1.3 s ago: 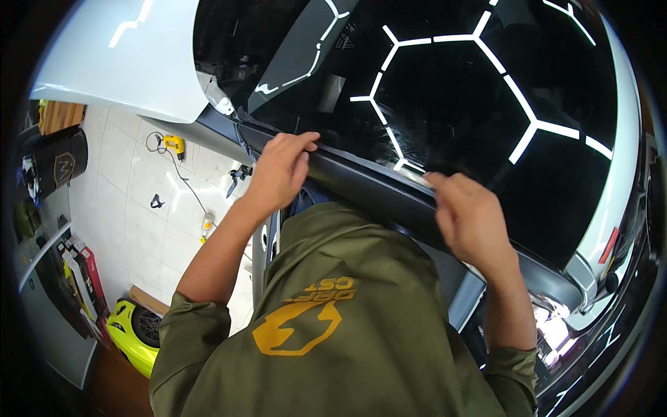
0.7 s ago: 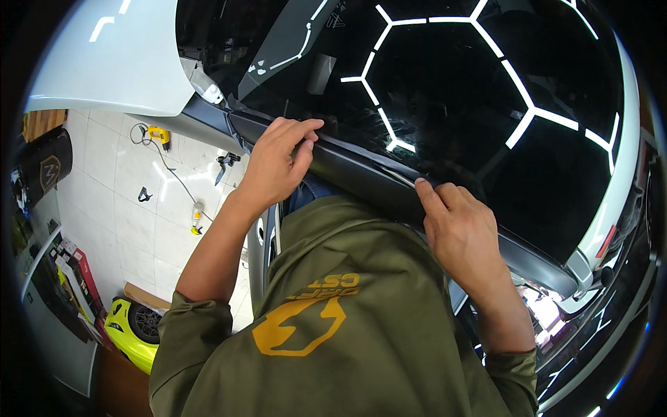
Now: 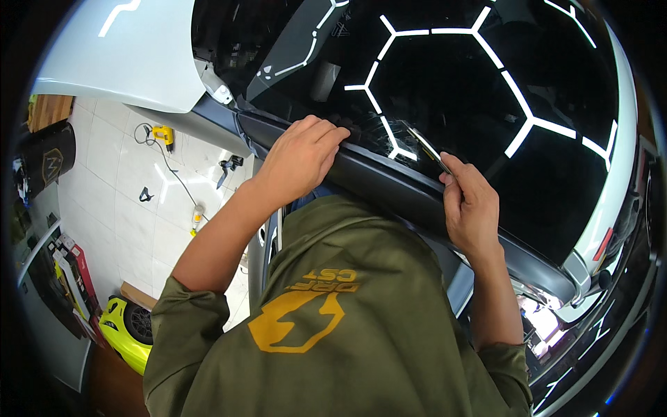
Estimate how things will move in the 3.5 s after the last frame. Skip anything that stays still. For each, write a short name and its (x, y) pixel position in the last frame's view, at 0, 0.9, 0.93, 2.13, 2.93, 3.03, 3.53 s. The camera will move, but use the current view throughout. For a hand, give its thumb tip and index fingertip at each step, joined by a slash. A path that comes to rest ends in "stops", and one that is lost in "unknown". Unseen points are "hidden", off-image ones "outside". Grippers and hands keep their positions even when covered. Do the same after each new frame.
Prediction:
snap-off utility knife: (429, 150) (442, 126) (443, 127) (447, 126) (478, 131) (488, 150) (554, 269)
left hand: (333, 148)/(344, 132) (335, 137)/(349, 117) (335, 135)/(349, 115) (332, 133)/(354, 112) (361, 170)/(385, 147) (425, 183)/(444, 155) (559, 275)/(563, 250)
right hand: (450, 182)/(442, 159) (457, 162)/(455, 141) (457, 162)/(456, 140) (458, 160)/(458, 139) (479, 156)/(463, 165) (491, 169)/(469, 184) (552, 281)/(539, 269)

